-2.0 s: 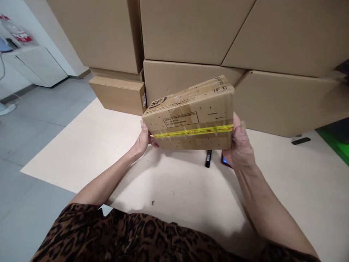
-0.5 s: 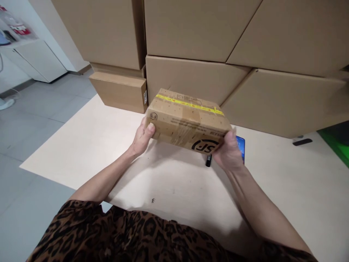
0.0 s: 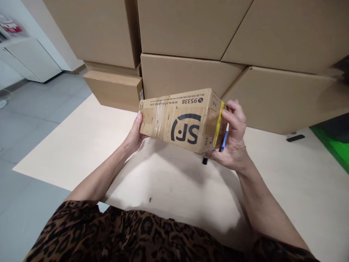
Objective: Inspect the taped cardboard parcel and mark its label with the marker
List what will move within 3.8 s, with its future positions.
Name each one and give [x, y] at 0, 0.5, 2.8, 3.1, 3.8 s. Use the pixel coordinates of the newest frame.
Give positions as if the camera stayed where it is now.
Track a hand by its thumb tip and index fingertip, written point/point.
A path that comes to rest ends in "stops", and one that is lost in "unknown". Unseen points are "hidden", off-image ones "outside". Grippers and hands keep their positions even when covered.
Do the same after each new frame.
cardboard parcel with yellow tape: [183, 121] [184, 121] [190, 113] [192, 116] [185, 120]
left hand: [139, 111]/[149, 112] [140, 119]/[159, 115] [162, 150]/[169, 121] [166, 152]/[168, 121] [151, 128]/[158, 111]
right hand: [193, 159]/[221, 113] [205, 142]/[214, 106] unknown

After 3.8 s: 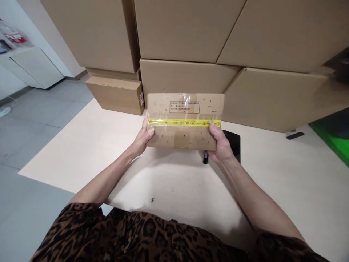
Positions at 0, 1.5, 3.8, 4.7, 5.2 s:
cardboard parcel with yellow tape: [184, 122] [185, 128] [176, 128] [177, 132] [184, 128]
left hand: [151, 130]/[157, 114] [147, 121]/[160, 113] [151, 122]/[159, 122] [151, 124]/[158, 122] [142, 114]/[160, 116]
right hand: [208, 122]/[202, 117] [209, 125]/[198, 115] [218, 121]/[197, 112] [211, 124]/[206, 111] [210, 124]/[205, 109]

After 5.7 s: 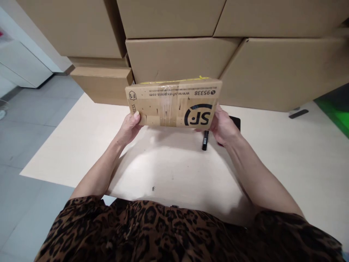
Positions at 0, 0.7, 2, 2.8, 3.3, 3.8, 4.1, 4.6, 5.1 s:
cardboard parcel with yellow tape: [174, 104] [182, 93] [167, 110] [170, 106] [162, 105] [173, 117] [179, 111] [176, 105] [170, 124]
left hand: [137, 110]/[145, 105] [138, 108]/[156, 118] [120, 101]/[129, 100] [119, 99]/[139, 100] [119, 98]/[138, 95] [133, 104]/[143, 105] [134, 106]/[145, 108] [131, 111]/[139, 107] [131, 110]/[140, 102]
right hand: [213, 97]/[195, 101] [207, 124]/[221, 90] [213, 97]/[190, 102] [197, 120]/[202, 94] [182, 138]/[198, 95] unknown

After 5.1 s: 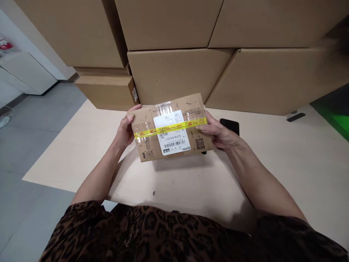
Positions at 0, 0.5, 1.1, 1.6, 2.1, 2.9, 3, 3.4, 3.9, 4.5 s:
cardboard parcel with yellow tape: [170, 128] [176, 114] [163, 120] [160, 118] [166, 116] [172, 118] stops
black marker: [204, 153] [204, 153] [204, 153] [204, 153] [204, 153] [208, 140] [227, 129] [230, 106] [216, 100] [203, 111]
left hand: [132, 116]/[141, 107] [149, 125]/[152, 113] [132, 117]/[139, 113] [131, 114]/[138, 109] [147, 109]/[145, 101] [163, 127]/[157, 105] [168, 135]/[166, 115] [169, 140]/[172, 126] stops
right hand: [198, 128]/[190, 108] [200, 121]/[201, 98] [197, 127]/[189, 109] [192, 130]/[188, 112] [191, 119]/[186, 121] [209, 139]/[205, 142] [216, 129]/[218, 132] [221, 101]/[220, 105] [201, 100]/[201, 104] [185, 116]/[193, 123]

